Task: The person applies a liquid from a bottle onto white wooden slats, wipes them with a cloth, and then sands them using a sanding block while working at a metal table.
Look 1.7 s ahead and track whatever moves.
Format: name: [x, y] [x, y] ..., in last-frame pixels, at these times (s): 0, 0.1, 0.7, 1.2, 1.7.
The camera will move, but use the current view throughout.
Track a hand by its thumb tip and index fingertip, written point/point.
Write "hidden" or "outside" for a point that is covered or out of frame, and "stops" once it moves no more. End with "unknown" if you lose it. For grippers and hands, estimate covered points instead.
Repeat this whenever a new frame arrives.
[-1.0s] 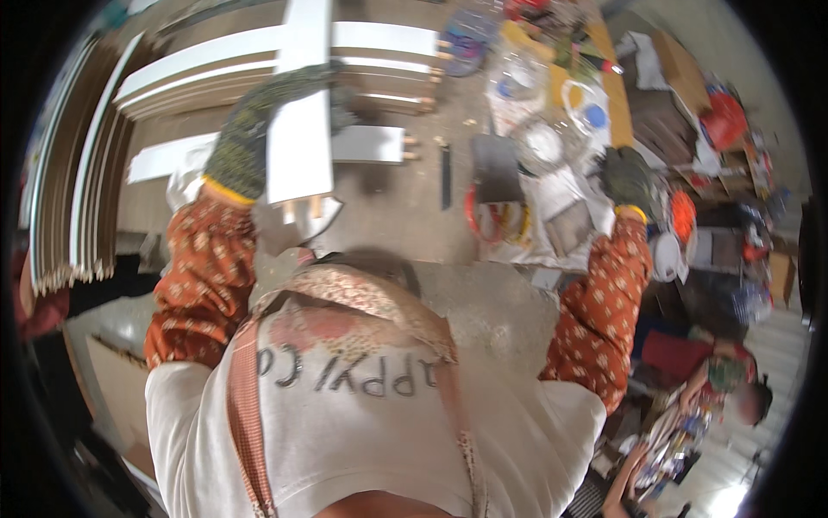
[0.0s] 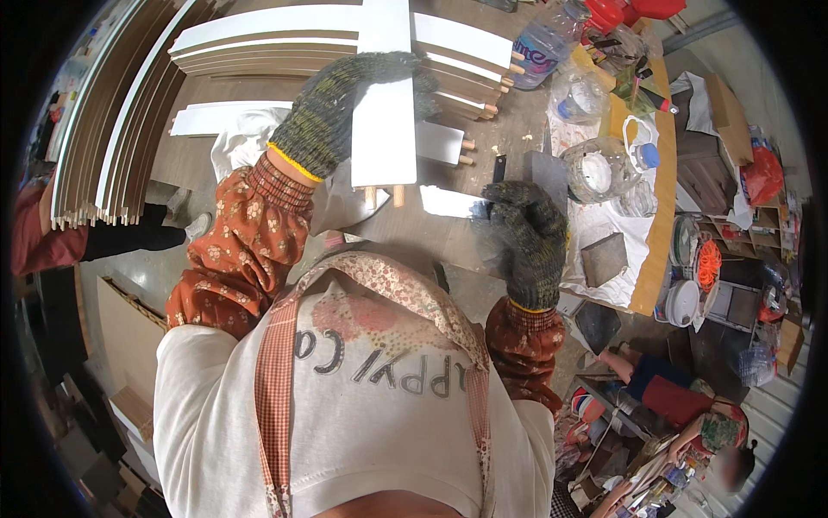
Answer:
white wooden slat with dowels: [384, 67] [385, 67] [389, 68] [404, 68] [401, 63]
metal putty knife with white filler: [463, 205] [458, 201] [467, 198] [469, 231] [477, 223]
left hand: [380, 71]/[418, 63] [383, 73]/[418, 65] [384, 70]/[423, 69] [420, 83]/[424, 62] [446, 108]/[442, 68]
right hand: [500, 211]/[500, 190] [495, 206]/[498, 186] [513, 204]/[513, 185] [504, 259]/[510, 238] [510, 256]/[514, 237]

